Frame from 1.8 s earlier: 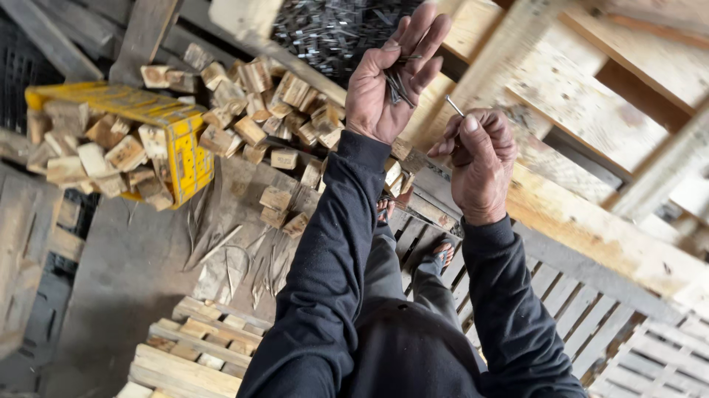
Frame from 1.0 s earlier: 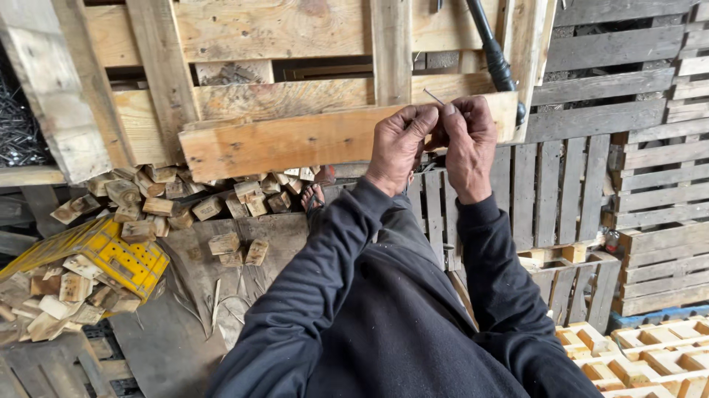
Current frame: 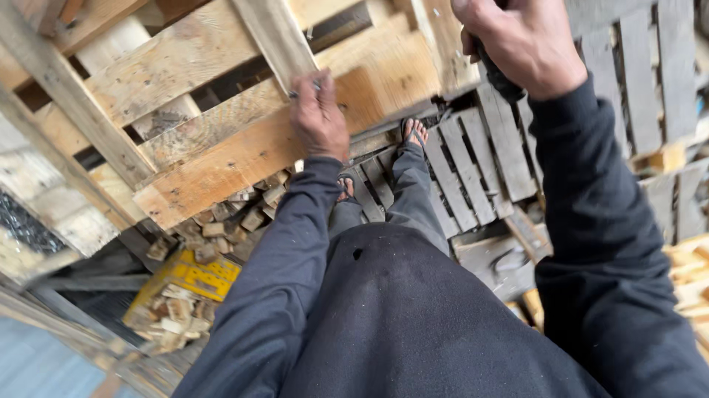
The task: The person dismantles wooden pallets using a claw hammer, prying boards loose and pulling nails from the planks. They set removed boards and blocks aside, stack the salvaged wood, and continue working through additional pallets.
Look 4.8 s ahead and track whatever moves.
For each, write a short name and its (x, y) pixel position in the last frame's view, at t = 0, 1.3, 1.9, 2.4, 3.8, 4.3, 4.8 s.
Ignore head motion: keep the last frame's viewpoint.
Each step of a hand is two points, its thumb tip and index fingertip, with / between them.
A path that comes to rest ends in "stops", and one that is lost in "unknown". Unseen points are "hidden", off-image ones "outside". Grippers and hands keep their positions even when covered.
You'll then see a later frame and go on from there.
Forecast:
claw hammer with black handle: (493, 61) (505, 150) (496, 142) (597, 293) (464, 131) (447, 122) (449, 136)
single steel nail: (310, 88) (433, 77) (435, 76) (437, 74) hidden hidden hidden
left hand: (327, 78)/(327, 77) (441, 81)/(434, 76) (433, 77)/(443, 66) (400, 38)/(403, 12) (385, 7)/(391, 20) (347, 21)/(361, 30) (398, 63)/(395, 52)
right hand: (464, 3)/(473, 25) (466, 218)/(458, 209) (462, 201)/(458, 201) (504, 252)/(499, 203) (455, 179)/(454, 189) (437, 172)/(434, 182) (443, 179)/(445, 184)

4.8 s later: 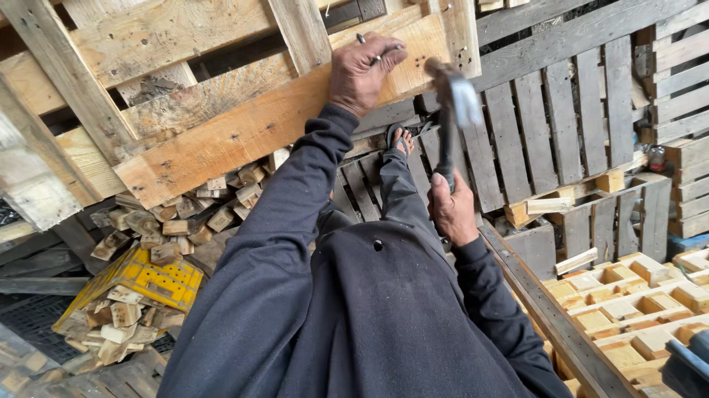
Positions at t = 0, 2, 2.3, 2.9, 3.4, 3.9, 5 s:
claw hammer with black handle: (448, 130) (468, 99) (460, 81) outside outside hidden hidden
orange-brown wooden plank: (282, 114) (282, 114) (282, 114) (282, 114) (298, 108) (319, 102) (316, 88)
left hand: (404, 58)/(402, 47) (373, 17)/(376, 15) (382, 12)/(380, 6) (189, 194)/(176, 201) (178, 174)/(176, 172) (166, 175)/(175, 166) (292, 153)/(253, 134)
right hand: (436, 174)/(435, 181) (467, 161)/(462, 177) (470, 132)/(470, 148) outside (388, 149)/(379, 139) (361, 129)/(375, 114) (331, 110)/(332, 88)

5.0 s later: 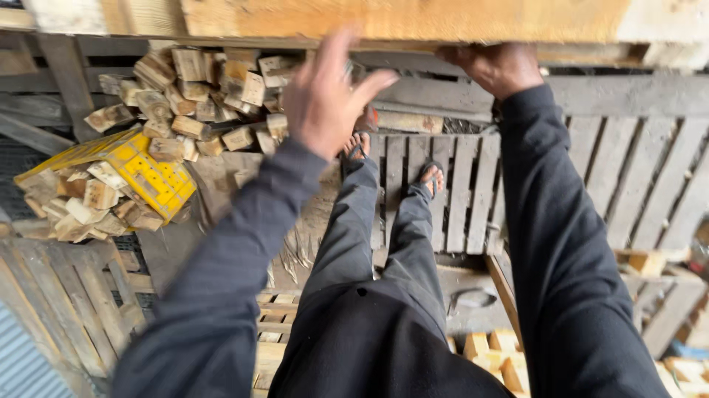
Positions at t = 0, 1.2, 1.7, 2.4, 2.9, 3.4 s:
orange-brown wooden plank: (438, 18) (425, 15) (439, 19) (438, 16) (437, 13) (421, 29)
left hand: (390, 79)/(356, 32) outside (396, 54)/outside (396, 48)/(379, 26) (413, 48)/(389, 15) (402, 54)/(369, 33)
right hand: (443, 53)/(454, 26) (390, 48)/(375, 67) (473, 92)/(511, 55) (450, 75)/(483, 6) (437, 68)/(461, 32) (447, 60)/(465, 34)

